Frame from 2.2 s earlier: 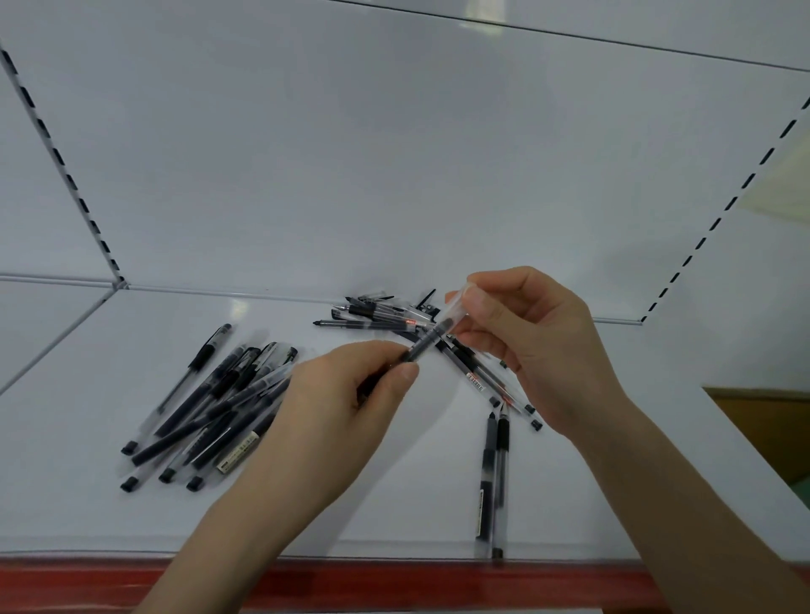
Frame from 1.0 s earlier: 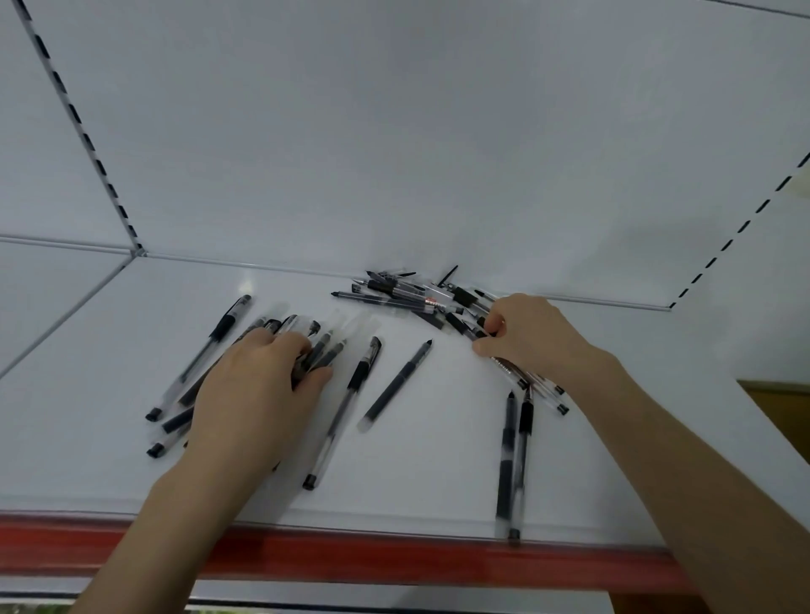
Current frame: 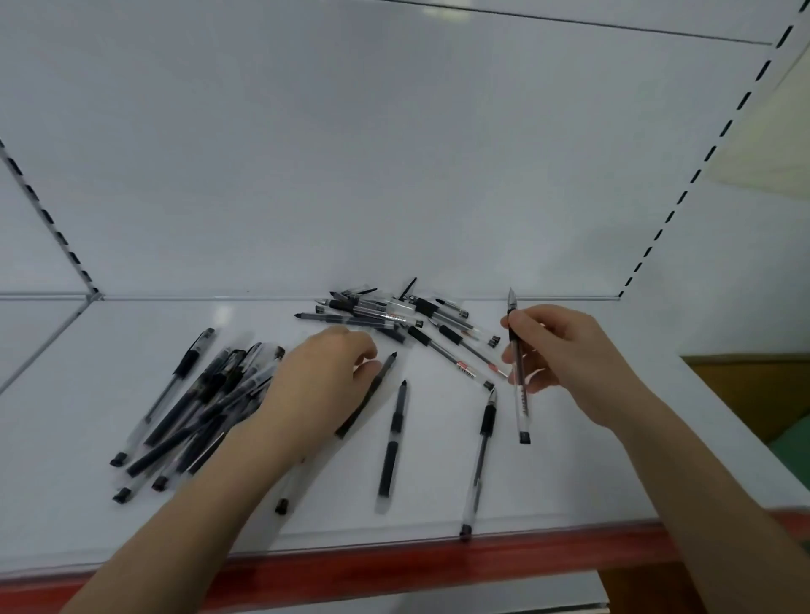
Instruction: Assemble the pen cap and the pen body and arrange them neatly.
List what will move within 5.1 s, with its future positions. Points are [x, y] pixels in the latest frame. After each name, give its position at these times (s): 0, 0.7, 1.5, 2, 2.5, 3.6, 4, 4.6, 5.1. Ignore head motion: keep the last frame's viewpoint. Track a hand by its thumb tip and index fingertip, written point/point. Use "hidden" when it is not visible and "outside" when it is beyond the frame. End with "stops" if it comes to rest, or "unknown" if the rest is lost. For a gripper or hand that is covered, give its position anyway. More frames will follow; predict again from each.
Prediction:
clear pen with black grip: [519, 367] [542, 391] [550, 322] [491, 275] [473, 328] [318, 435] stops
clear pen cap with black clip: [406, 289] [411, 280] [432, 251] [406, 247] [409, 292] [351, 370] stops
clear pen with black grip: [447, 356] [447, 356] [447, 356] [447, 356] [447, 356] [483, 344] [507, 356] [496, 302] [477, 324]
frosted pen cap: hidden hidden hidden hidden hidden hidden hidden [379, 287] [364, 295]
left hand: [377, 345]/[373, 342] [408, 278]/[397, 287] [430, 260]/[442, 256] [409, 254]/[399, 247] [426, 267]/[423, 285] [319, 302]/[326, 306] [355, 324]/[356, 323] [373, 286]/[387, 278] [389, 295]/[399, 276]
right hand: [509, 312]/[499, 329] [523, 336]/[518, 355] [521, 307]/[511, 309] [457, 275]/[441, 282] [428, 313]/[432, 337] [466, 319]/[462, 323] [491, 337]/[487, 340] [458, 307]/[453, 300] [442, 326]/[427, 319]

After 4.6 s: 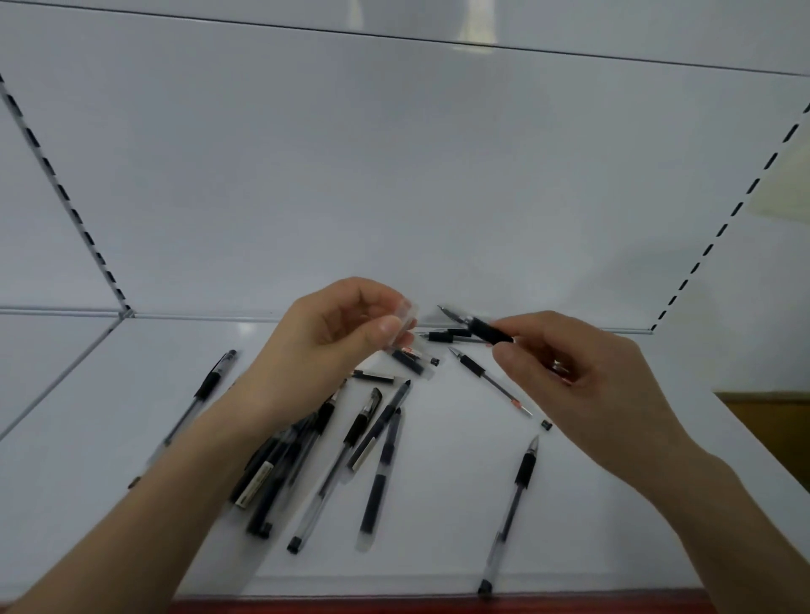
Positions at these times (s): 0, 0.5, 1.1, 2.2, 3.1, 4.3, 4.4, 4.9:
clear pen with black grip: [525, 349] [505, 369] [495, 402] [559, 417] [472, 418] [480, 418] stops
frosted pen cap: [402, 324] [387, 334] [430, 334] [362, 345] [309, 363] [386, 351] [390, 351] [310, 349]
dark gel pen with frosted barrel: [382, 475] [382, 475] [382, 475] [382, 475] [450, 438] [444, 414] [445, 415] [303, 428]
left hand: [396, 323]/[410, 314] [413, 335]/[423, 315] [419, 306]/[440, 287] [356, 323]/[373, 326] [288, 335]/[307, 332] [372, 322]/[387, 327] [376, 322]/[388, 324] [307, 333]/[329, 324]
right hand: [484, 349]/[479, 343] [466, 369]/[450, 359] [475, 374]/[454, 394] [519, 402]/[524, 409] [431, 416]/[449, 431] [434, 394]/[419, 423] [435, 394]/[423, 426] [451, 378]/[440, 403]

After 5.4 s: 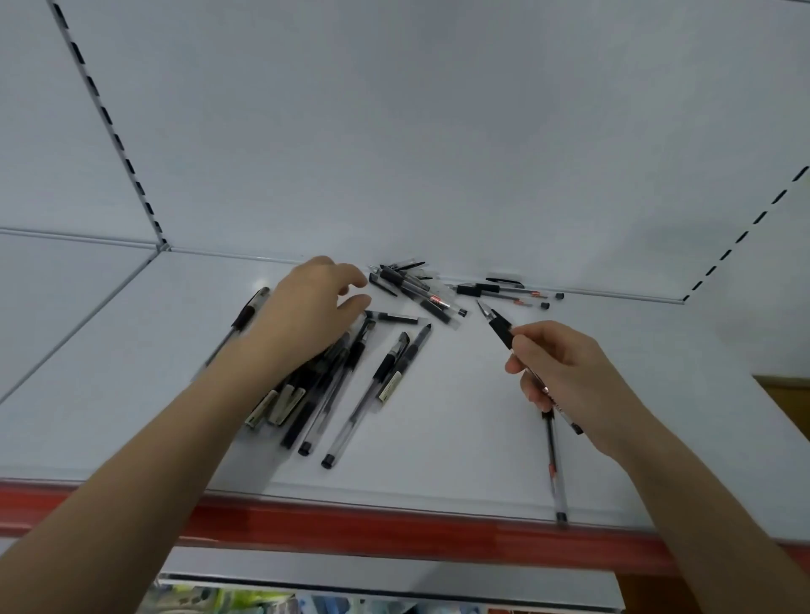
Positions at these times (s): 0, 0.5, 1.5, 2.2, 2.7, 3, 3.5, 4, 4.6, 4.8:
clear pen with black grip: [529, 366] [605, 374] [577, 367] [568, 365] [542, 323] [529, 326] [507, 348] [325, 385] hidden hidden
clear pen cap with black clip: [382, 285] [382, 285] [382, 285] [371, 279] [442, 259] [437, 271] [463, 289] [349, 316] hidden hidden
dark gel pen with frosted barrel: [405, 363] [405, 363] [405, 363] [405, 363] [405, 363] [405, 363] [405, 363] [405, 363] [412, 372] [426, 362]
left hand: [364, 288]/[364, 275] [428, 293]/[433, 301] [395, 258]/[404, 255] [376, 280]/[366, 277] [410, 252]/[440, 248] [428, 267]/[436, 251] [451, 267]/[455, 259] [361, 277]/[372, 293] [390, 322]/[387, 323] [425, 364]/[411, 367]
right hand: [515, 338]/[501, 338] [584, 348]/[580, 348] [550, 348]/[548, 348] [540, 344]/[535, 346] [511, 311]/[487, 301] [498, 318]/[477, 312] [483, 326]/[474, 338] [481, 330]/[478, 340] [416, 364]/[419, 357] [427, 357]/[427, 362]

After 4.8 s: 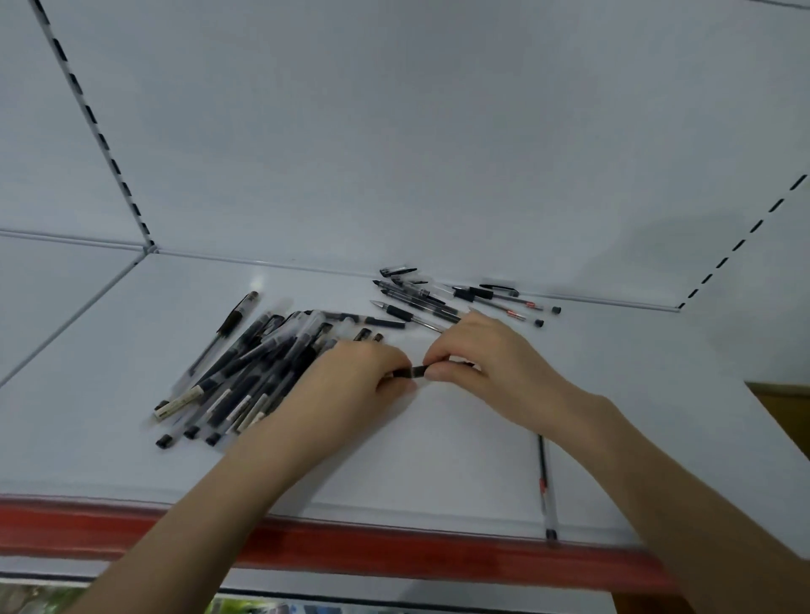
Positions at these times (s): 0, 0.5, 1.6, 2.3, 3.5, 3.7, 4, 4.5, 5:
dark gel pen with frosted barrel: [418, 371] [367, 335] [437, 333] [426, 341] [312, 352] [310, 355] hidden hidden hidden
frosted pen cap: hidden [445, 284] [500, 257] [491, 280] [349, 314] [344, 322] hidden hidden hidden
clear pen with black grip: [420, 322] [420, 322] [420, 322] [420, 322] [420, 322] [429, 332] [450, 316] [350, 332] [329, 334]
left hand: [416, 373]/[403, 376] [364, 342]/[376, 348] [432, 345]/[449, 348] [424, 353]/[441, 355] [315, 347]/[311, 363] [302, 351]/[292, 351] [375, 325]/[376, 350] [351, 306]/[356, 319] [334, 307]/[343, 320]
right hand: [418, 367]/[419, 371] [454, 280]/[450, 281] [506, 244]/[503, 222] [498, 269]/[482, 265] [476, 315]/[469, 319] [452, 342]/[453, 342] [457, 345]/[460, 360] [424, 269]/[415, 273] [403, 284]/[402, 281]

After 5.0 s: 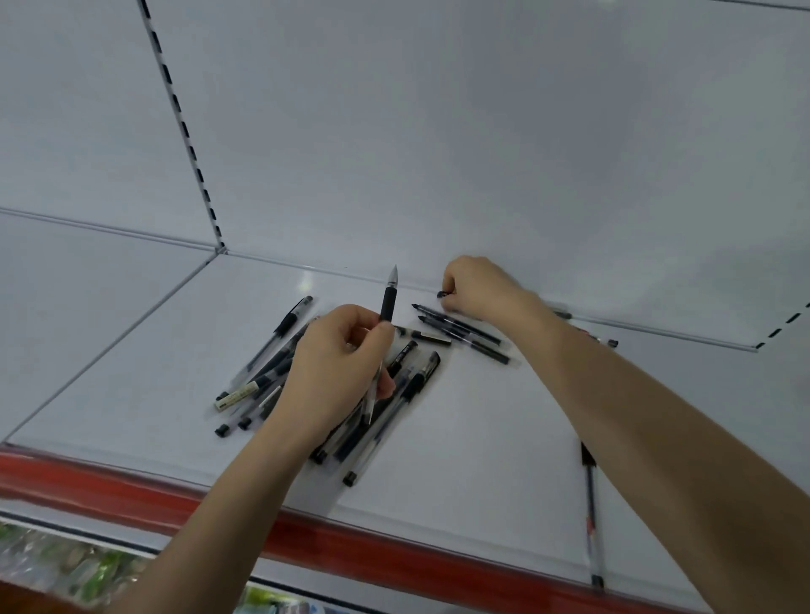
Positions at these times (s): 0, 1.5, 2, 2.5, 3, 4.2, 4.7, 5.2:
clear pen with black grip: [381, 346] [454, 353] [414, 440] [418, 451] stops
clear pen cap with black clip: [447, 294] [510, 297] [441, 377] hidden hidden [461, 373] stops
clear pen with black grip: [591, 504] [591, 504] [591, 504] [591, 504] [591, 504] [548, 411] [514, 417] [464, 455]
clear pen cap with black clip: hidden [513, 338] [499, 328] [653, 339] [669, 392] [636, 343] [568, 377] [506, 394]
left hand: [386, 319]/[393, 332] [462, 334]/[467, 354] [450, 401]/[428, 383] [530, 351]/[510, 360] [587, 348]/[540, 337] [569, 389]/[570, 408] [533, 393]/[529, 414] [503, 397]/[471, 392]
right hand: [451, 300]/[450, 296] [529, 273]/[529, 266] [501, 334]/[499, 325] [642, 330]/[647, 319] [658, 383]/[663, 375] [635, 324]/[644, 313] [566, 358]/[568, 351] [588, 383]/[580, 387]

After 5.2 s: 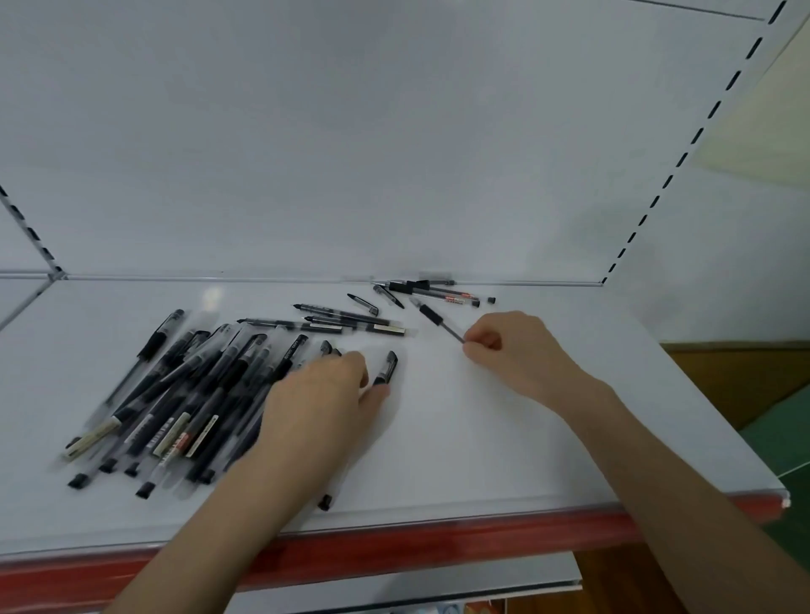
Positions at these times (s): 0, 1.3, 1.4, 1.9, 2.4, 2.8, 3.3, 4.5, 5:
clear pen with black grip: [453, 332] [467, 327] [460, 326] [458, 333] [422, 404] [428, 436] stops
clear pen cap with black clip: [389, 295] [383, 246] [383, 251] [402, 269] [387, 331] [416, 367] stops
frosted pen cap: hidden hidden hidden hidden hidden [477, 333] [409, 319] [284, 294] [336, 272]
dark gel pen with frosted barrel: [342, 314] [342, 314] [342, 314] [342, 314] [342, 314] [342, 314] hidden [374, 284] [424, 317]
left hand: [392, 370]/[364, 372] [366, 220]/[375, 224] [367, 221]/[373, 223] [394, 242]/[396, 245] [386, 306]/[391, 315] [403, 322]/[395, 326] [398, 306]/[403, 308] [267, 285]/[280, 274] [315, 262]/[327, 246]
right hand: [470, 340]/[465, 345] [451, 328]/[432, 312] [445, 329]/[425, 311] [434, 317]/[422, 320] [454, 346]/[441, 358] [473, 337]/[481, 330] [410, 316]/[410, 313] [403, 296]/[405, 299] [430, 332]/[414, 328]

